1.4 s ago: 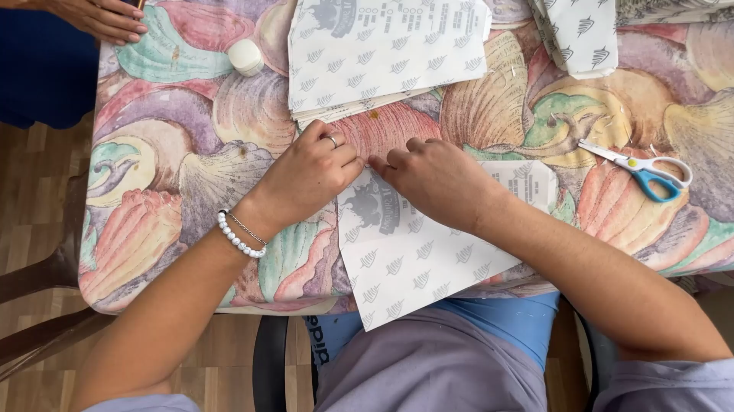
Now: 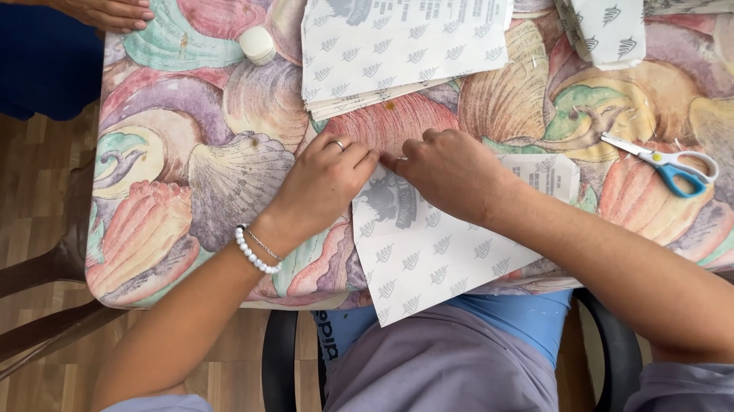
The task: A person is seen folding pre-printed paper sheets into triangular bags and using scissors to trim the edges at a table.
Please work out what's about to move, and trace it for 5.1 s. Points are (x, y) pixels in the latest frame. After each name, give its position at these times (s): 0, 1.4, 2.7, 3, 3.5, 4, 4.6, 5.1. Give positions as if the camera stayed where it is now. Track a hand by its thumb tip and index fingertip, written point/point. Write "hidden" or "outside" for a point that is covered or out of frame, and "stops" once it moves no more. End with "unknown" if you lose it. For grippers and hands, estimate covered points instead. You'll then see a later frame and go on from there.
left hand: (360, 160)/(374, 154) (378, 183)/(387, 169) (396, 192)/(423, 158) (403, 185)/(447, 157) (425, 184)/(433, 184) (433, 194)/(457, 158) (432, 190)/(471, 153) (459, 197)/(485, 155)
right hand: (426, 171)/(395, 162) (512, 160)/(484, 160) (558, 170)/(533, 173) (558, 167)/(536, 173) (566, 166)/(546, 183) (562, 166)/(484, 153) (535, 168)/(510, 159) (535, 177)/(532, 173)

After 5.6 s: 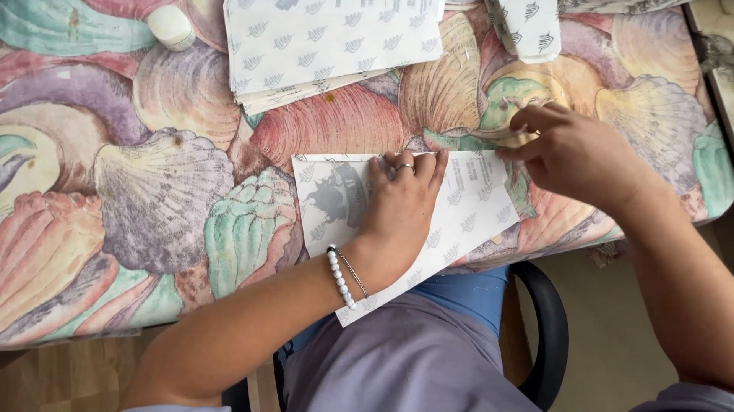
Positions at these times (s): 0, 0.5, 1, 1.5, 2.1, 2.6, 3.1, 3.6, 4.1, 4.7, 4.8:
white leaf-printed paper sheet: (401, 220) (399, 220) (399, 219) (425, 226) (444, 214) (426, 297) (392, 213) (410, 181) (428, 186) (417, 172) (414, 162)
left hand: (461, 249)/(442, 148) (422, 194)/(442, 152) (423, 172)/(433, 158) (426, 177)/(428, 158) (378, 230)/(387, 218) (353, 284)/(360, 244) (312, 166)/(319, 160) (332, 171)/(340, 172) (346, 226)/(355, 224) (328, 199)/(341, 188) (319, 174)/(330, 165)
right hand: (534, 145)/(501, 161) (521, 162)/(461, 152) (562, 196)/(541, 162) (554, 213)/(606, 171) (479, 221)/(486, 222) (449, 250)/(423, 234) (406, 177)/(378, 137) (376, 278)/(368, 239) (374, 273)/(373, 234) (378, 268)/(372, 234) (379, 269)/(375, 235)

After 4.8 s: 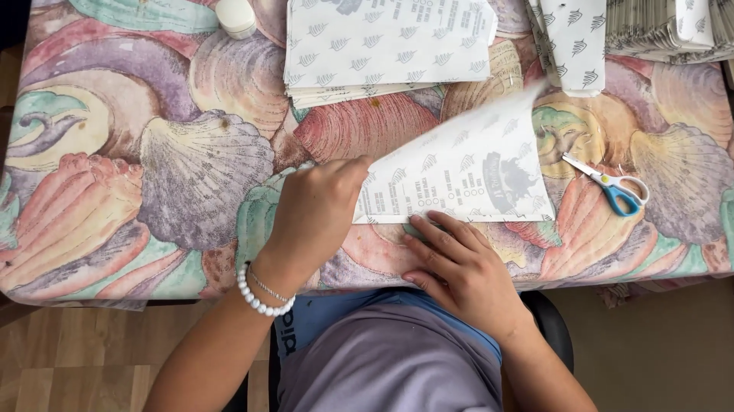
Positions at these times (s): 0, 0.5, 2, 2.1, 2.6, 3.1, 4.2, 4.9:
white leaf-printed paper sheet: (453, 174) (463, 184) (452, 195) (450, 195) (454, 193) stops
left hand: (359, 173)/(370, 166) (358, 209)/(376, 200) (366, 223)/(377, 225) (368, 225)/(377, 225) (370, 232)/(382, 226) (361, 224)/(386, 224) (363, 222)/(382, 226) (382, 233)/(399, 222)
right hand: (403, 273)/(403, 240) (405, 269)/(404, 239) (433, 222)/(422, 215) (435, 223)/(423, 217) (465, 223)/(460, 223) (482, 225)/(472, 216) (511, 226)/(497, 213) (513, 224)/(503, 214)

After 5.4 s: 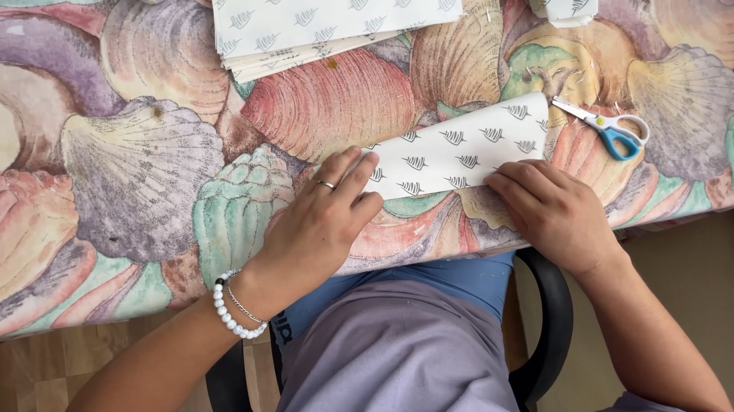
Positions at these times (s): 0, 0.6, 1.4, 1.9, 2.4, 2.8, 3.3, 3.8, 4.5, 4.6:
left hand: (354, 203)/(365, 207) (351, 203)/(365, 196) (349, 202)/(365, 204) (363, 206)/(377, 212) (365, 207)/(379, 181) (368, 202)/(394, 175) (356, 207)/(373, 171) stops
right hand: (503, 189)/(489, 177) (375, 201)/(377, 139) (463, 184)/(462, 162) (519, 177)/(493, 178) (513, 181)/(492, 180) (392, 174)/(379, 137) (389, 174)/(379, 132) (388, 175)/(380, 135) (490, 121)/(485, 97) (488, 123)/(485, 98)

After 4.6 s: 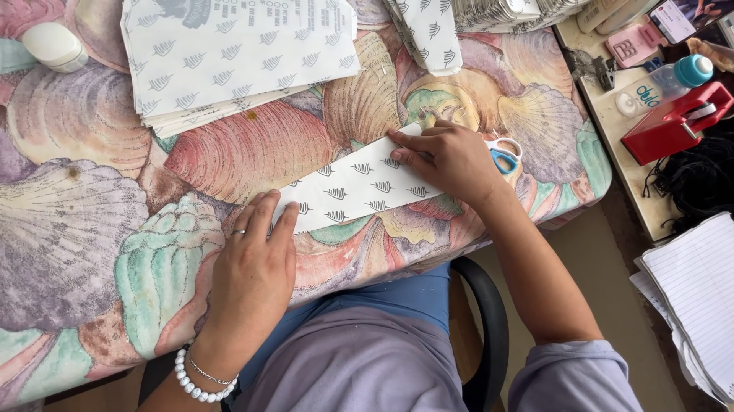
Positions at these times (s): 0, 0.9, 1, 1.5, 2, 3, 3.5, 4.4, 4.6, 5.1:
left hand: (287, 236)/(294, 206) (292, 239)/(303, 199) (291, 239)/(301, 197) (287, 240)/(305, 222) (298, 235)/(312, 233) (299, 236)/(305, 217) (295, 244)/(319, 206) (299, 230)/(306, 198) (294, 230)/(286, 199) (293, 208)/(291, 188)
right hand: (396, 156)/(392, 136) (404, 150)/(402, 136) (410, 155)/(408, 133) (412, 199)/(404, 202) (424, 198)/(411, 203) (340, 182)/(332, 158) (401, 170)/(410, 130) (339, 184)/(332, 162) (400, 143)/(399, 155) (510, 38)/outside

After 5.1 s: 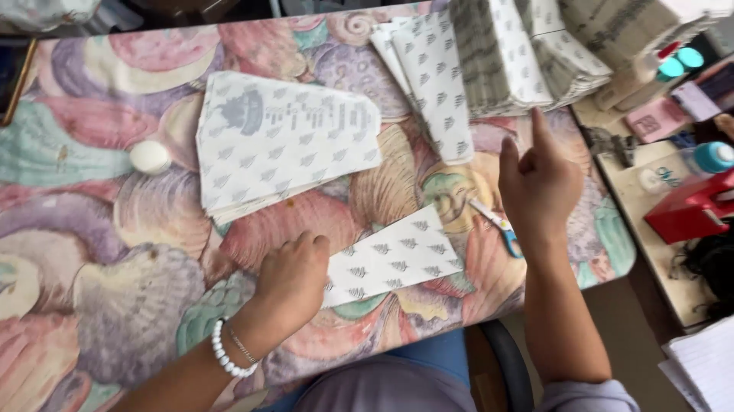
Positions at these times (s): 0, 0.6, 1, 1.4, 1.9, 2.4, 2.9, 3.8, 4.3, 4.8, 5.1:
white leaf-printed paper sheet: (376, 261) (410, 71) (428, 88) stops
thin bunch of white leaf-printed paper sheets: (284, 135) (284, 135) (284, 135) (284, 135) (276, 131) (284, 133) (288, 135) (333, 160) (320, 280) (343, 254) (344, 263)
left hand: (319, 280)/(318, 263) (405, 127)/(393, 116) (403, 110)/(393, 106) (181, 139)/(172, 137) (188, 163)/(170, 196) (222, 187)/(215, 163) (220, 179)/(213, 170) (144, 187)/(226, 184) (254, 316)/(260, 293) (241, 313)/(249, 296) (234, 318)/(245, 298)
right hand: (508, 148)/(533, 112) (496, 220)/(500, 208) (468, 205)/(471, 194) (291, 197)/(278, 184) (289, 173)/(286, 164) (300, 162)/(293, 175) (280, 178)/(292, 169) (347, 214)/(335, 205) (398, 297)/(443, 241) (415, 279)/(456, 218) (416, 278)/(468, 220)

